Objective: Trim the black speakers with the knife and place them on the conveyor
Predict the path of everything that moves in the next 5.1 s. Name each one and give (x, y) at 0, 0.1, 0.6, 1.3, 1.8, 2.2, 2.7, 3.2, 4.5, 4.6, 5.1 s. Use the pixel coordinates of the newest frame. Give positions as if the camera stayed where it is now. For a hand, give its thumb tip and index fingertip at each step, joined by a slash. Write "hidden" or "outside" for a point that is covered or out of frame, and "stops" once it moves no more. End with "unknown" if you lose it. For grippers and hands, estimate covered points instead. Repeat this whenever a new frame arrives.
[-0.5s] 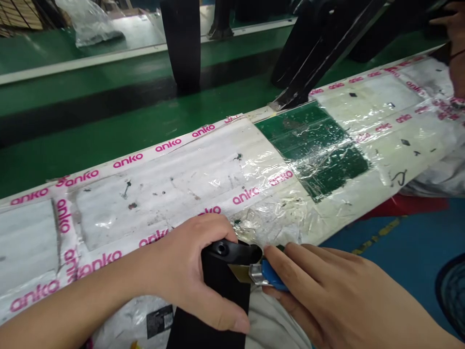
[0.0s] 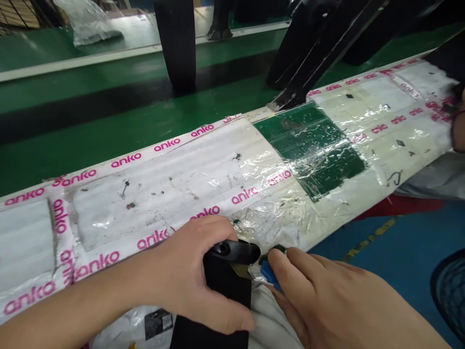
blue utility knife: (267, 272) (268, 272) (277, 273) (303, 284) (310, 278) (292, 275) (267, 270) (266, 270) (268, 272) (269, 272) (266, 266)
black speaker: (217, 296) (217, 297) (225, 319) (239, 298) (253, 300) (218, 308) (219, 300) (220, 296) (220, 286) stops
left hand: (264, 329)/(224, 265) (264, 331)/(224, 267) (251, 308)/(223, 269) (246, 301)/(217, 234) (283, 330)/(216, 254) (256, 329)/(211, 264) (260, 326)/(217, 260) (257, 321)/(218, 261) (253, 324)/(215, 267) stops
right hand: (298, 284)/(269, 276) (302, 282)/(275, 282) (292, 304)/(295, 280) (277, 298)/(271, 269) (286, 279)/(279, 263) unknown

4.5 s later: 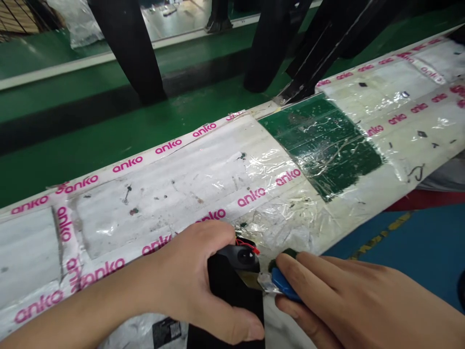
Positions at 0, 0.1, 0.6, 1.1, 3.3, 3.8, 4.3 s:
blue utility knife: (280, 282) (281, 282) (278, 276) (278, 272) hidden hidden outside
black speaker: (229, 301) (229, 301) (228, 299) (235, 307) hidden outside outside
left hand: (267, 346)/(223, 280) (268, 346)/(223, 279) (265, 345)/(220, 280) (260, 327)/(228, 272) unknown
right hand: (277, 295)/(275, 283) (278, 296)/(276, 286) (278, 281)/(276, 281) (273, 269)/(274, 279) unknown

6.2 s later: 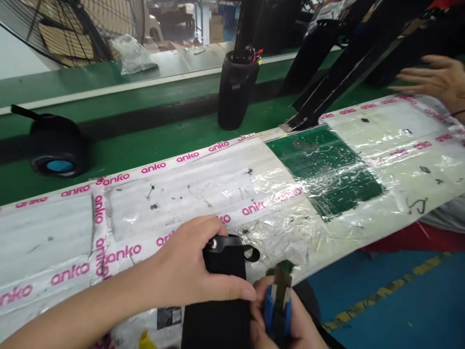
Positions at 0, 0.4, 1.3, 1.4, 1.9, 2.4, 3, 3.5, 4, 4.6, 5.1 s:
blue utility knife: hidden hidden (279, 279) (279, 280) (279, 279) (278, 268) (274, 303) (299, 290) (277, 281) (268, 278) (269, 278)
black speaker: (218, 296) (225, 293) (229, 284) (230, 284) (231, 282) (235, 303) (228, 288) (244, 287) (225, 293) stops
left hand: (262, 300)/(219, 253) (247, 324)/(239, 250) (252, 326)/(236, 260) (252, 327)/(236, 260) (258, 315)/(233, 263) (257, 308)/(231, 264) (230, 276)/(226, 252) (248, 310)/(239, 243) (251, 323)/(234, 259) (249, 319)/(234, 259) (250, 318)/(233, 259)

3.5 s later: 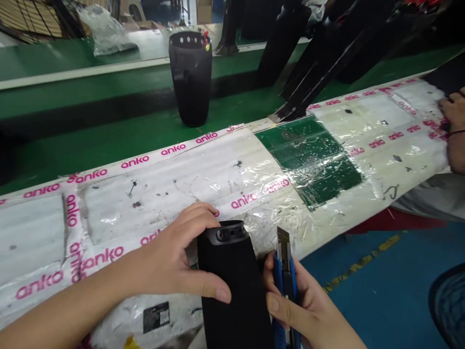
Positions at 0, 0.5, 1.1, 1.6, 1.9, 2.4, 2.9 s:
blue utility knife: (286, 281) (264, 275) (256, 273) (256, 272) (256, 272) (257, 274) (255, 265)
black speaker: (231, 286) (211, 294) (211, 291) (211, 291) stops
left hand: (235, 309)/(226, 240) (238, 322)/(221, 257) (236, 318)/(221, 257) (237, 317)/(220, 257) (238, 317)/(220, 257) (237, 319)/(219, 258) (227, 312)/(214, 263)
right hand: (266, 281)/(263, 268) (258, 283)/(247, 264) (256, 282)/(247, 262) (257, 283)/(249, 267) (258, 282)/(248, 269) (259, 283)/(242, 265) (274, 267)/(259, 279)

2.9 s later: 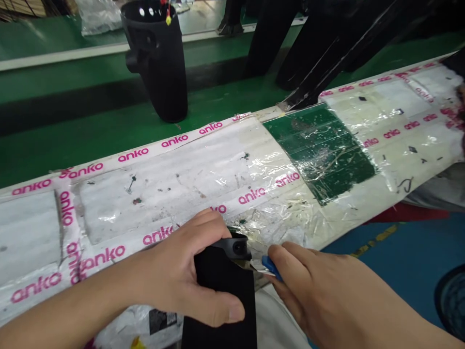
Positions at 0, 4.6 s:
blue utility knife: (268, 266) (298, 302)
black speaker: (221, 294) outside
black speaker: (157, 61) (215, 308)
left hand: (243, 321)/(226, 266) (240, 338)/(226, 245)
right hand: (290, 268)/(274, 281) (295, 304)/(275, 277)

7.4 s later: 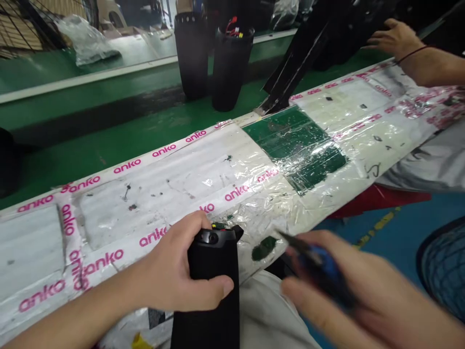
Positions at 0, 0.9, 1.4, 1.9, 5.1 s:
blue utility knife: (316, 267) (287, 260) (259, 259) (249, 251) hidden
black speaker: (209, 289) (242, 279) (210, 282) (211, 272) outside
black speaker: (231, 70) (231, 70) (231, 70) (231, 70) (120, 137)
left hand: (227, 277)/(206, 249) (242, 277)/(223, 229) (233, 294)/(213, 234) (234, 290)/(212, 240) (128, 106)/(84, 72)
right hand: (272, 291)/(268, 253) (267, 254)/(264, 243) (253, 266)/(243, 247) (262, 253)/(245, 244) unknown

